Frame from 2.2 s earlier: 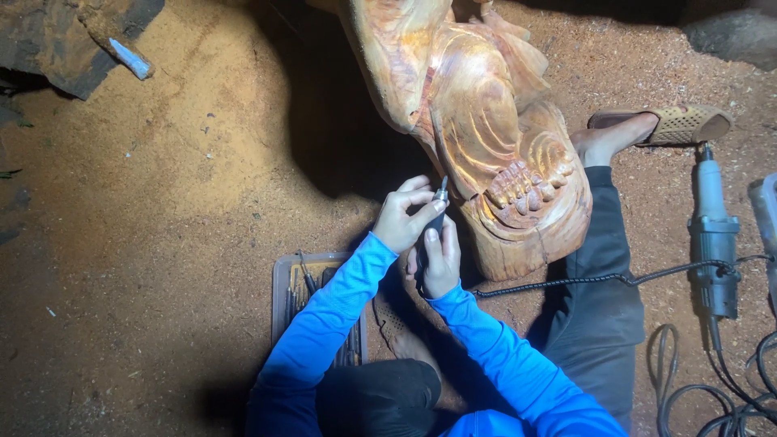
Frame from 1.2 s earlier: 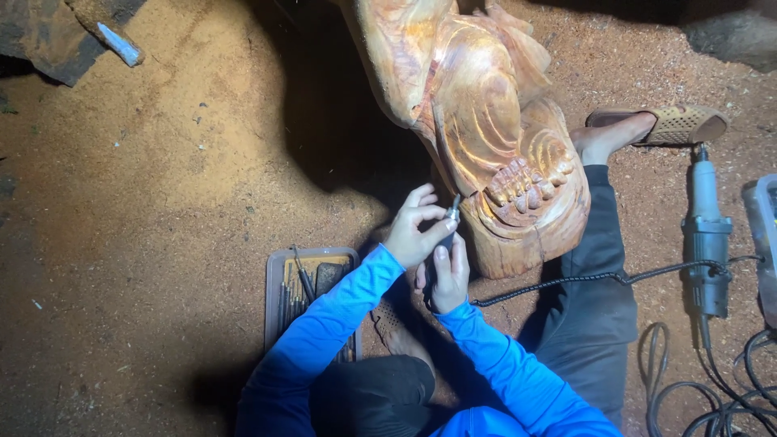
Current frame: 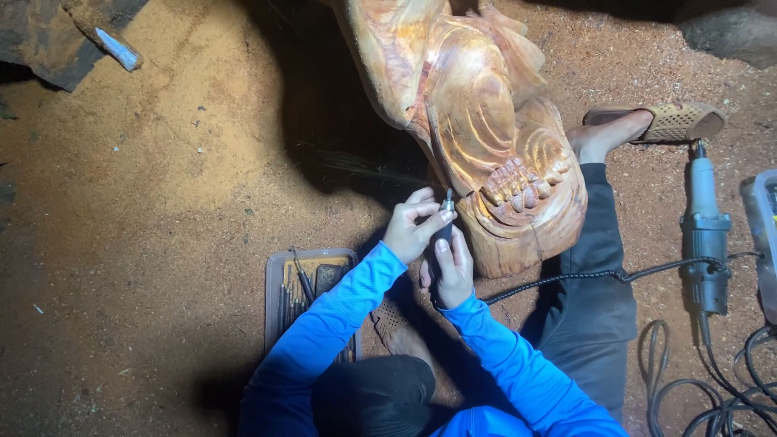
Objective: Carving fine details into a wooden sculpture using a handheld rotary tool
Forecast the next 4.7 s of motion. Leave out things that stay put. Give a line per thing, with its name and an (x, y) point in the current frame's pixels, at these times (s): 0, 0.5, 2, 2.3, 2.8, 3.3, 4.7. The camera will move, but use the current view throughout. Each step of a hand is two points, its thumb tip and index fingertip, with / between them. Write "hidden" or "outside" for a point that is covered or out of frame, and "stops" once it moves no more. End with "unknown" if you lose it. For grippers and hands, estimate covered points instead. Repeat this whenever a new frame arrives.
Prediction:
black handheld rotary carving tool: (443, 234) (448, 237) (455, 238) (459, 244) (453, 237) (456, 239) (488, 250)
left hand: (452, 213)/(449, 208) (451, 209)/(447, 203) (459, 208)/(454, 226) (463, 217)/(457, 229) (456, 211)/(450, 228) (459, 211)/(453, 229) (482, 225)/(491, 240)
right hand: (443, 241)/(435, 222) (439, 256)/(463, 218) (447, 252)/(470, 217) (450, 259)/(473, 224) (446, 254)/(468, 217) (448, 253)/(470, 219) (481, 270)/(485, 229)

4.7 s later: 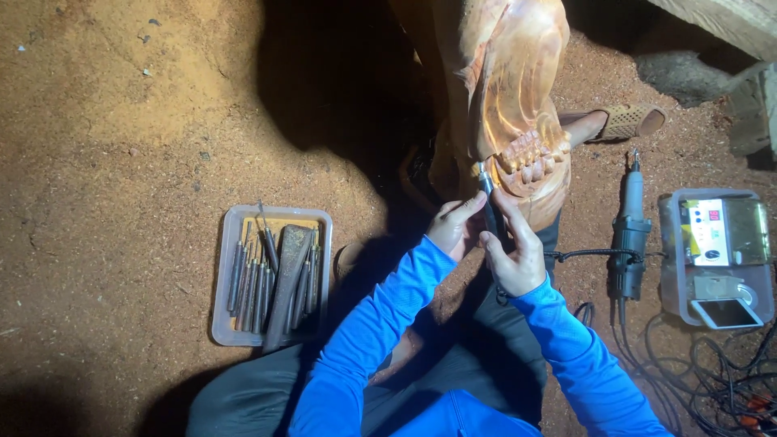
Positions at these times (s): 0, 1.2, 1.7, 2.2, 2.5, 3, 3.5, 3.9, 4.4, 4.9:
black handheld rotary carving tool: (494, 212) (540, 247) (632, 271) (636, 273) (612, 258) (568, 238) (522, 217) (493, 209) stops
plastic tray of chisels: (273, 276) (273, 276) (269, 260) (252, 271) (262, 274) (262, 292) (270, 288) stops
left hand: (491, 189)/(496, 204) (529, 230)/(535, 234) (238, 208)/(229, 203) (272, 256)/(270, 248) (272, 269)/(262, 270) (244, 309)/(230, 300) (486, 232)/(493, 220) (490, 189)/(487, 208) (491, 181)/(500, 185) (494, 184)/(505, 193)
right hand: (485, 231)/(497, 191) (526, 272)/(551, 235) (607, 289)/(648, 260) (611, 296)/(657, 264) (591, 281)/(628, 247) (563, 269)/(580, 226) (517, 245)/(526, 201) (483, 228)/(492, 189) stops

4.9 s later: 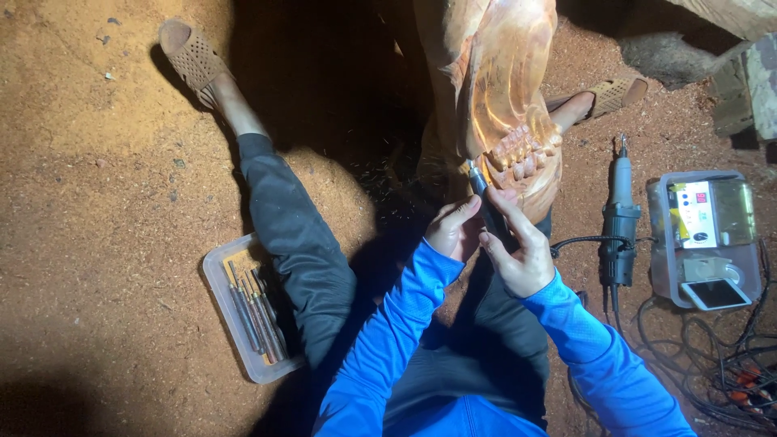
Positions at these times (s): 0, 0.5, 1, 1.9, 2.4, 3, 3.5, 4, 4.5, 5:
black handheld rotary carving tool: (490, 212) (496, 210) (492, 209) (486, 202) (483, 199) (499, 192) (493, 186) (502, 171) (512, 139) (511, 143)
left hand: (490, 189)/(503, 199) (488, 193)/(499, 202) (488, 186)/(500, 196) (480, 180)/(497, 186) (477, 177)/(498, 179) (498, 172)/(511, 181) (490, 162)/(506, 164) (492, 149)/(511, 148) (493, 120)/(522, 111) (492, 130)/(519, 119)
right hand: (482, 233)/(490, 192) (489, 233)/(495, 191) (482, 229)/(489, 186) (477, 224)/(486, 180) (475, 221)/(485, 179) (490, 216)/(497, 176) (484, 210)/(487, 162) (499, 203)/(490, 148) (514, 172)/(502, 109) (516, 172)/(498, 111)

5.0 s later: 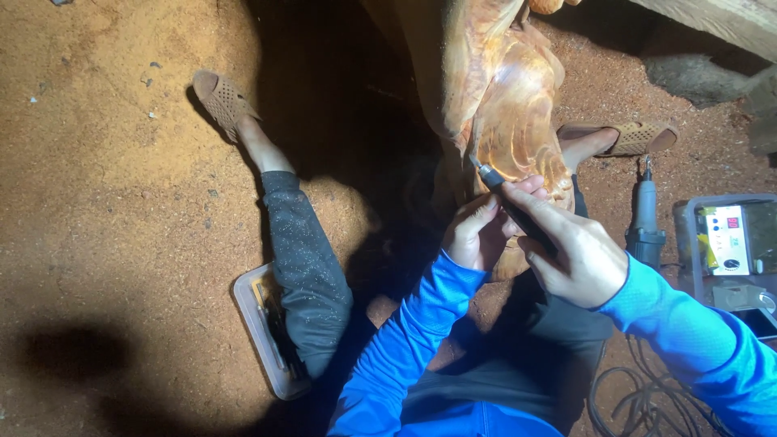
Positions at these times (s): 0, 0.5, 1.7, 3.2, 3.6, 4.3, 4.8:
black handheld rotary carving tool: (516, 210) (525, 195) (511, 257) (521, 248) (525, 248) (526, 253) (527, 245)
left hand: (499, 194)/(525, 183) (505, 184)/(530, 166) (509, 243)/(528, 243) (518, 235)/(535, 233) (522, 234)/(537, 236) (521, 237)/(540, 238) (525, 229)/(540, 231)
right hand: (520, 240)/(502, 185) (530, 221)/(511, 173) (502, 272)/(500, 241) (512, 264)/(514, 234) (515, 265)/(518, 235) (516, 267)/(517, 239) (524, 262)/(526, 231)

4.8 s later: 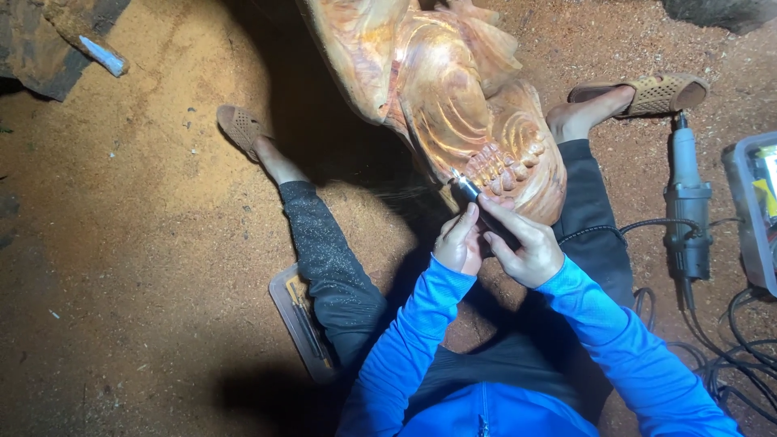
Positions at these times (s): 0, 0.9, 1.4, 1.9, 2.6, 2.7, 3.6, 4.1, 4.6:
black handheld rotary carving tool: (484, 214) (486, 222) (491, 218) (491, 221) (469, 225) (469, 226) (462, 218) (461, 210) (460, 202)
left hand: (480, 199)/(498, 198) (477, 206)/(496, 207) (484, 205)/(501, 203) (484, 208)/(502, 204) (465, 214)/(482, 205) (463, 213)/(481, 206) (453, 206)/(478, 193) (449, 200)/(476, 186) (452, 191)/(476, 177)
right hand: (486, 232)/(479, 201) (485, 236)/(475, 209) (488, 234)/(482, 205) (488, 237)/(483, 207) (470, 248)/(458, 216) (469, 247)/(458, 214) (461, 239)/(448, 201) (458, 232)/(443, 193) (459, 226)/(444, 187)

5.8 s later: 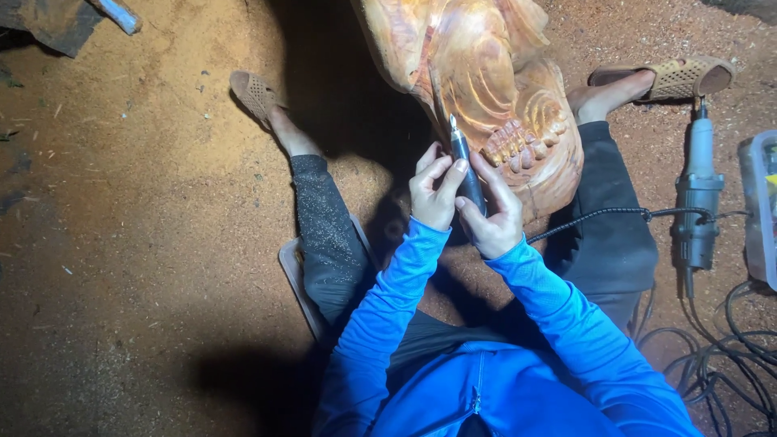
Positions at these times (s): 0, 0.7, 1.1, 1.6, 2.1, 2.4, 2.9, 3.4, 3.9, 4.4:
black handheld rotary carving tool: (466, 177) (466, 183) (465, 178) (471, 189) (465, 189) (462, 183) (463, 178) (466, 185) (471, 193) (474, 197)
left hand: (465, 164)/(460, 157) (464, 170)/(460, 163) (464, 166)/(457, 161) (472, 177)/(466, 170) (465, 177)/(462, 170) (461, 171)/(458, 165) (462, 167)/(455, 163) (468, 174)/(461, 166) (474, 180)/(466, 172) (468, 187)/(464, 180)
right hand: (460, 198)/(475, 156) (458, 203)/(473, 162) (456, 200)/(474, 158) (461, 210)/(479, 171) (456, 209)/(474, 171) (452, 204)/(472, 165) (452, 200)/(471, 160) (454, 206)/(474, 165) (461, 212)/(483, 176) (465, 217)/(486, 181)

